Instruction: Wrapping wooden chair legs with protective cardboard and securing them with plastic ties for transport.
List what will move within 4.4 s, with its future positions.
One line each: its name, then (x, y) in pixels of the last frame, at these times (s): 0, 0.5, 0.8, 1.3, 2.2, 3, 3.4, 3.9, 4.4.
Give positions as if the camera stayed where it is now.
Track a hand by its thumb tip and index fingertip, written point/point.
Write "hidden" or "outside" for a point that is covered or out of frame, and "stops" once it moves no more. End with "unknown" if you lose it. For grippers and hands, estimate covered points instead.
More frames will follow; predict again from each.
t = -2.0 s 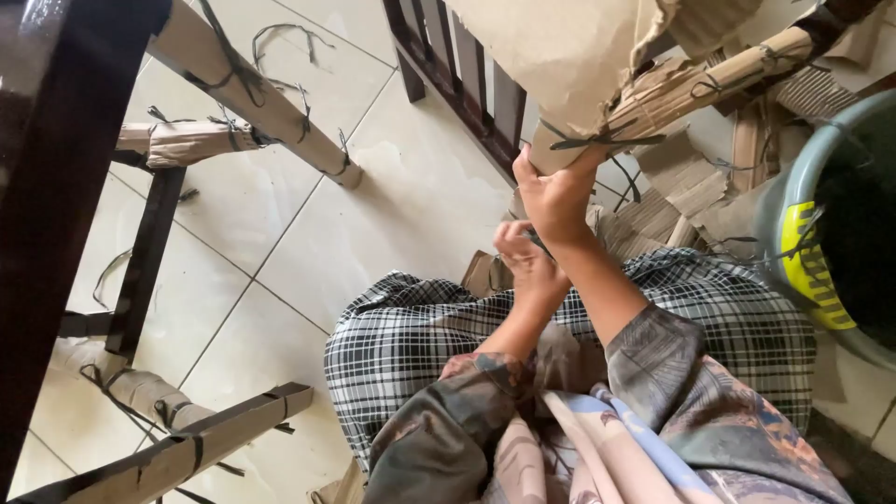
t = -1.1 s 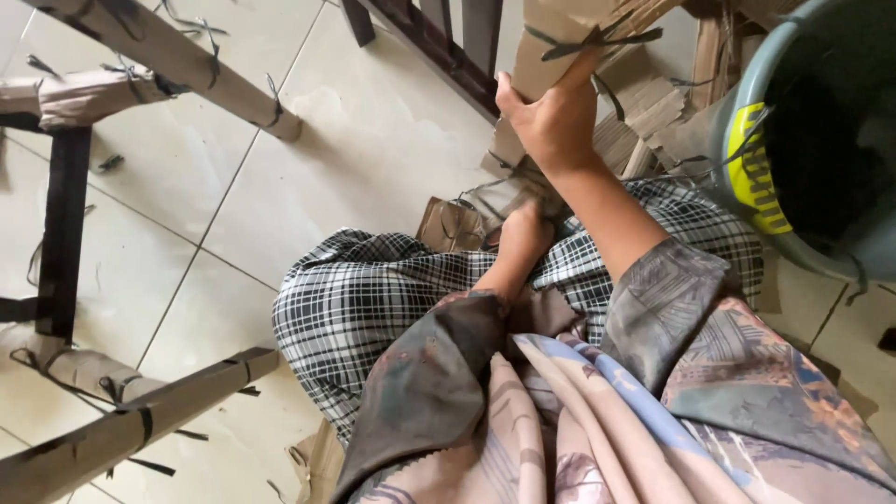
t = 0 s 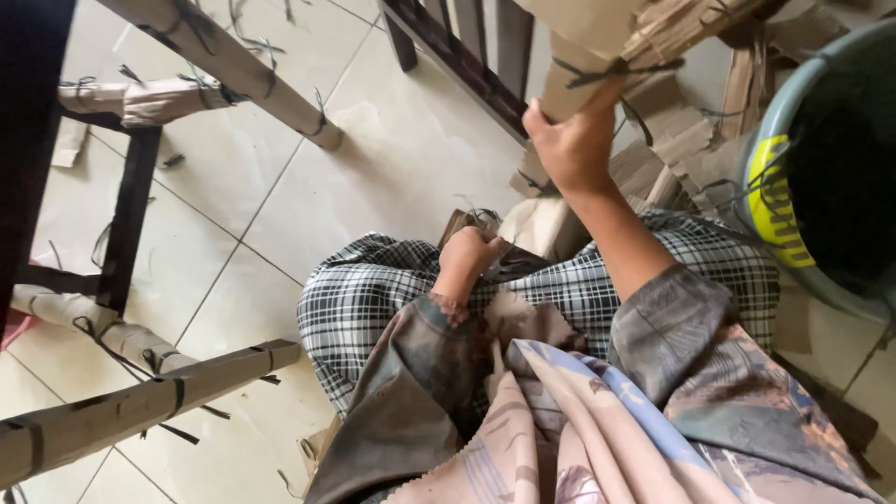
dark slatted wooden chair with cardboard cover: (525, 35) (590, 2) outside (569, 11) (498, 55) (494, 45) (507, 24) (502, 3) (499, 27)
left hand: (503, 239)/(486, 255) (460, 151)/(436, 122) (435, 85)/(392, 58) (440, 44)/(418, 29) (386, 135)/(357, 100) (429, 181)/(403, 164) (444, 176)/(413, 156) (448, 173)/(415, 146) (462, 166)/(410, 135)
right hand: (540, 94)/(603, 51) (630, 129)/(664, 112) (643, 144)/(714, 120) (623, 185)/(707, 204) (588, 173)/(681, 153) (621, 88)/(681, 54) (626, 94)/(681, 66) (529, 172)/(557, 147) (453, 208)/(462, 178)

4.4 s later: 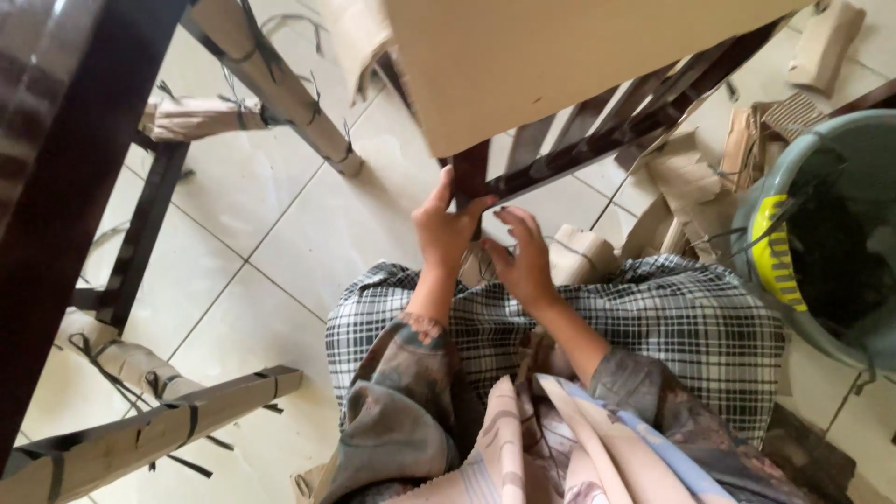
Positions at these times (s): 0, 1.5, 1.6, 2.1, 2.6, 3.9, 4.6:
dark slatted wooden chair with cardboard cover: (560, 84) (586, 149) stops
folded cardboard piece: hidden (591, 207) (579, 203) (580, 205) (633, 191) (662, 218) (662, 218)
creased cardboard strip: (483, 265) (483, 265) (483, 265) (483, 265) (483, 265) (518, 234) (458, 212)
left hand: (496, 201)/(450, 169) (479, 289)/(498, 281) (476, 311)/(487, 261) (512, 280)/(510, 234) (515, 316)/(512, 290) (486, 235)/(493, 224) (550, 349)/(562, 315)
right hand: (483, 239)/(495, 213) (627, 203)/(630, 201) (616, 196)/(623, 192) (607, 208)/(620, 201) (688, 192)/(671, 177) (571, 249)/(569, 230) (573, 267)/(565, 259)

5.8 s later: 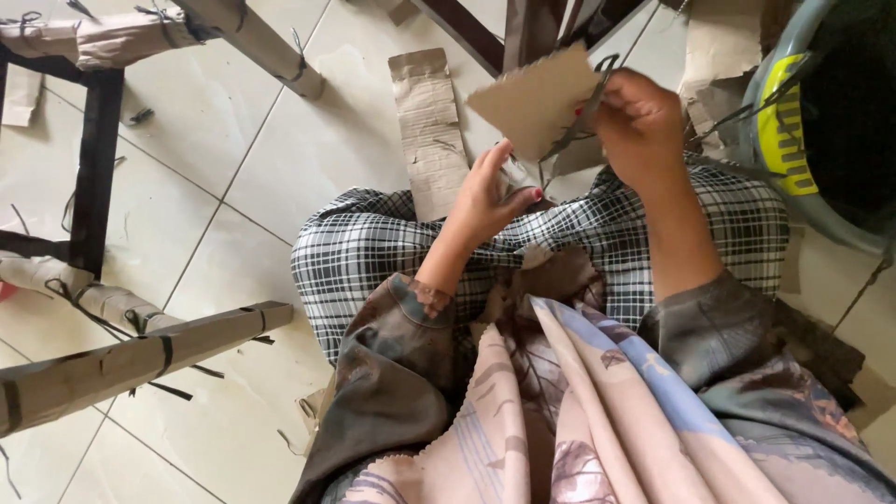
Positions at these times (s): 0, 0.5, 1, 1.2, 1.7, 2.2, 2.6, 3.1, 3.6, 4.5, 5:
long corrugated cardboard strip: (539, 105) (532, 79) (576, 54) (570, 57) (575, 61) (550, 123) (589, 277) stops
black plastic tie: (577, 123) (571, 121) (556, 90) (566, 105) (566, 104) (561, 146) (583, 115) (580, 134) (629, 65) outside outside
left hand: (537, 193)/(510, 144) (512, 152)/(493, 123) (478, 149)/(479, 134) (503, 146)/(500, 145) (519, 146)/(521, 143) (508, 162)/(516, 157) (543, 136)/(539, 138) (551, 146)/(568, 132) (519, 96)/(496, 49) (489, 167)/(509, 150) (463, 128)/(475, 108)
right hand: (584, 102)/(575, 92) (556, 76)/(572, 34) (605, 49)/(641, 31) (590, 53)/(627, 30) (556, 116)/(585, 58) (626, 144)/(644, 165) (620, 100)/(623, 89) (579, 141)/(594, 113) (685, 76)/(670, 85) (705, 17)/(697, 14) (735, 37)/(718, 46)

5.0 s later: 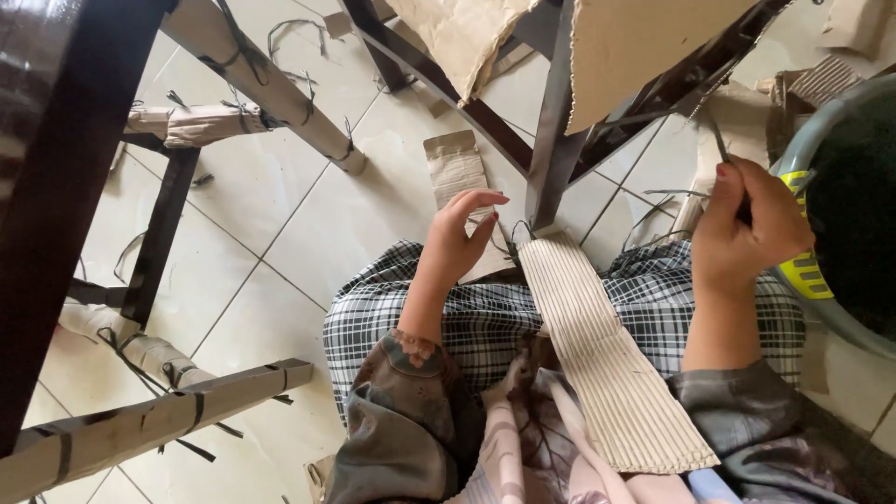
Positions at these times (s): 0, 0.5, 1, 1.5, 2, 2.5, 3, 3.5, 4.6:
long corrugated cardboard strip: (610, 357) (610, 357) (610, 357) (610, 357) (610, 357) (610, 357) (610, 366) (555, 218) (572, 166)
black plastic tie: (711, 129) (653, 136) (534, 151) (527, 158) (533, 166) (525, 172) (528, 168) (525, 172) (611, 199)
left hand: (493, 217)/(505, 201) (495, 208)/(505, 191) (512, 193)/(492, 143) (517, 189)/(503, 166) (500, 182)/(506, 180) (488, 217)/(487, 220) (560, 337)/(596, 329) (523, 214)/(539, 202) (543, 195)/(515, 185)
right hand: (734, 167)/(721, 170) (670, 166)/(663, 163) (592, 161)/(587, 162) (566, 169)/(567, 164) (572, 181)/(568, 165) (602, 188)/(599, 174) (605, 191)/(606, 172) (590, 205)/(606, 172) (589, 210)/(617, 186)

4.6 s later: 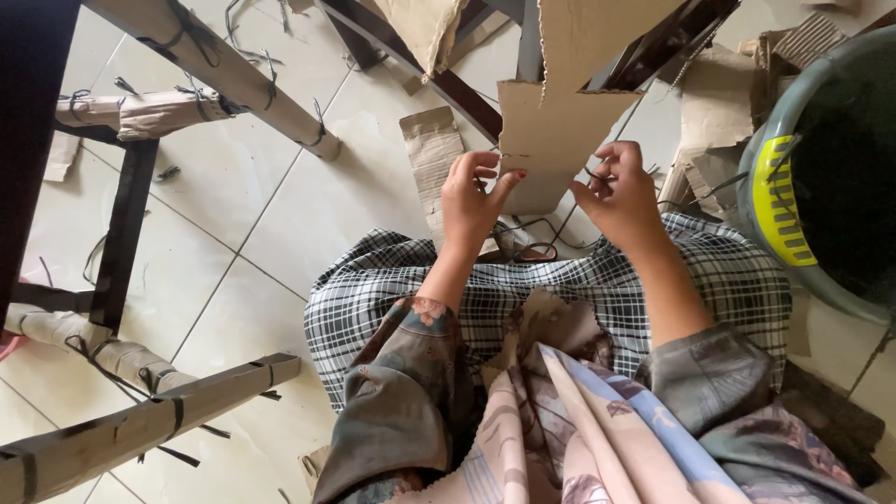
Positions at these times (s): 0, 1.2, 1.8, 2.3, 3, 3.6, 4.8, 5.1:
long corrugated cardboard strip: (553, 140) (533, 127) (528, 134) (535, 128) (524, 131) (524, 127) (515, 135) (515, 135)
black plastic tie: (594, 174) hidden hidden hidden (535, 181) (531, 180) (518, 179) (520, 178)
left hand: (524, 172)/(494, 163) (504, 168)/(504, 179) (517, 209)/(512, 209) (497, 177)/(513, 166) (522, 183)/(525, 182) (522, 185)/(534, 177) (520, 184)/(519, 183) (489, 180)/(496, 176)
right hand: (572, 186)/(600, 159) (505, 179)/(509, 160) (507, 181)/(497, 172) (517, 173)/(509, 172) (530, 202)/(538, 189) (524, 199)/(537, 178) (527, 184)/(527, 182) (539, 175)/(539, 176)

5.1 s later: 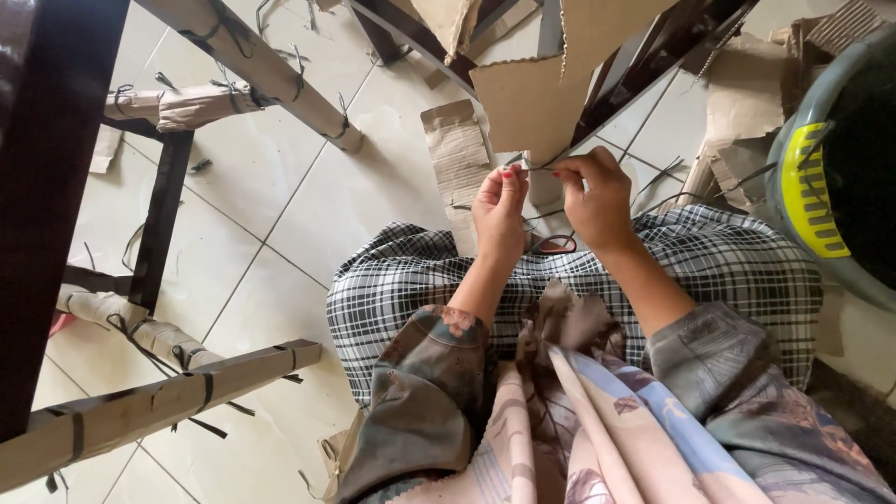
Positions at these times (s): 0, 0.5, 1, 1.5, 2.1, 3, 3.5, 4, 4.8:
long corrugated cardboard strip: (532, 119) (532, 119) (561, 127) (560, 122) (542, 114) stops
black plastic tie: (539, 168) (526, 171) (528, 161) (532, 160) (534, 170) (561, 166) (555, 163) (547, 160) (544, 161)
left hand: (508, 171)/(515, 167) (492, 156)/(498, 160) (491, 150)/(500, 150) (526, 160)/(519, 156) (543, 171)/(543, 167) (541, 168)/(551, 163) (543, 165)/(543, 160) (534, 159)/(524, 154) (547, 180)/(507, 143)
right hand: (558, 165)/(558, 165) (538, 194)/(537, 202) (558, 168)/(556, 173) (553, 168)/(557, 173) (560, 152)/(562, 163) (536, 188)/(543, 187) (561, 154)/(556, 156) (554, 163)/(552, 165) (557, 160)/(551, 165)

